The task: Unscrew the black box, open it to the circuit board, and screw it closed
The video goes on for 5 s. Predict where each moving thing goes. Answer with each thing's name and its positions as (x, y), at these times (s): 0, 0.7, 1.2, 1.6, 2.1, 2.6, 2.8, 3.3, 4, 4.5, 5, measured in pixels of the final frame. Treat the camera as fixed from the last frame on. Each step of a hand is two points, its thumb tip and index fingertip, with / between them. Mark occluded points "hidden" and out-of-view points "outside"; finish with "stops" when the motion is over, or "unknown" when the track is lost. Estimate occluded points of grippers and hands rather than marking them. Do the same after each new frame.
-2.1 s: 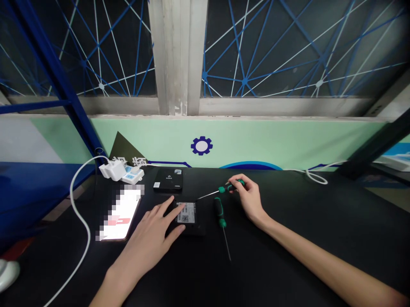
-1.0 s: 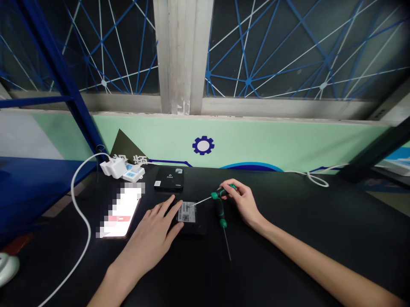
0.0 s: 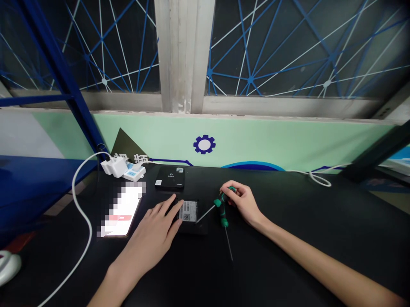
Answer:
black box with a grey label: (189, 216) (187, 217) (183, 223) (187, 217) stops
green and black screwdriver: (220, 201) (217, 193) (216, 193) (218, 192) (223, 191) (223, 190) (223, 189) (216, 184) (198, 181) (203, 183) (203, 182)
left hand: (181, 220)/(184, 201) (173, 214)/(172, 202) (172, 210)/(167, 202) (181, 218)/(175, 198) (176, 217)/(176, 197) (174, 216)/(175, 197) stops
right hand: (220, 187)/(222, 193) (224, 183)/(224, 187) (223, 184)/(223, 187) (225, 183)/(225, 186) (230, 180)/(231, 185) (231, 180)/(231, 185) (231, 179)/(231, 184) (221, 176)/(223, 167) (192, 187)/(191, 185) (196, 191)/(202, 202) (195, 190)/(196, 195)

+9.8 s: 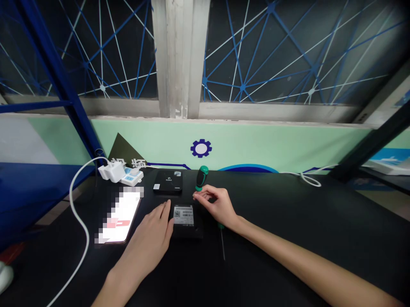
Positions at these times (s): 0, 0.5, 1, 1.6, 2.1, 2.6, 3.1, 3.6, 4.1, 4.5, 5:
green and black screwdriver: (199, 186) (200, 185) (200, 186) (200, 186) (200, 186) (200, 186) (207, 182) stops
left hand: (172, 219)/(171, 202) (172, 220)/(171, 202) (172, 219)/(172, 202) (172, 219)/(172, 202) (172, 219)/(171, 202) (172, 220)/(171, 202) (174, 221)/(177, 200) (175, 222)/(179, 206) (173, 215)/(179, 211) (174, 217)/(176, 223) (177, 221)/(179, 202)
right hand: (194, 195)/(195, 198) (195, 195)/(193, 198) (193, 195)/(198, 200) (194, 194)/(195, 199) (196, 195)/(194, 197) (194, 195)/(197, 199) (200, 190)/(201, 194) stops

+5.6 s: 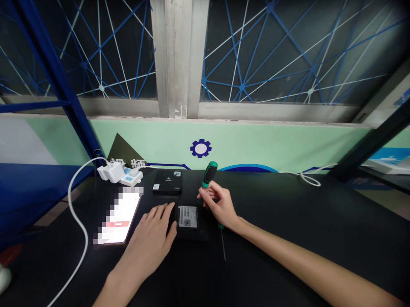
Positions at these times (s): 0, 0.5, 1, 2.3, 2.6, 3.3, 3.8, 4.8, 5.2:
right hand: (200, 191)/(203, 197) (198, 193)/(200, 197) (195, 194)/(201, 200) (195, 194)/(200, 200) (196, 194)/(196, 196) stops

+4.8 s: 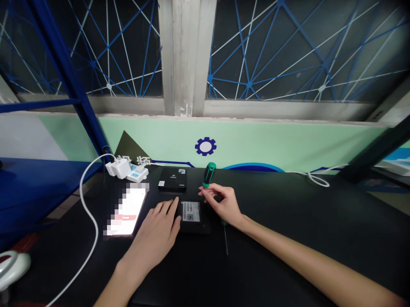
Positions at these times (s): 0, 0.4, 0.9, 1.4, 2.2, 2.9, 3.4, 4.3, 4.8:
left hand: (178, 216)/(180, 199) (178, 216)/(180, 199) (178, 216)/(179, 198) (178, 216)/(179, 198) (178, 217)/(180, 198) (180, 217)/(188, 201) stops

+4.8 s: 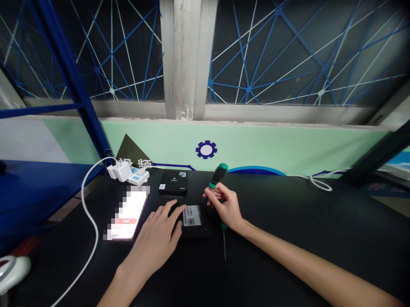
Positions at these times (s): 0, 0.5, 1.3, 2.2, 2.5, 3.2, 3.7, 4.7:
left hand: (180, 221)/(187, 205) (180, 221)/(188, 206) (177, 217)/(182, 219) (176, 218)/(177, 202) stops

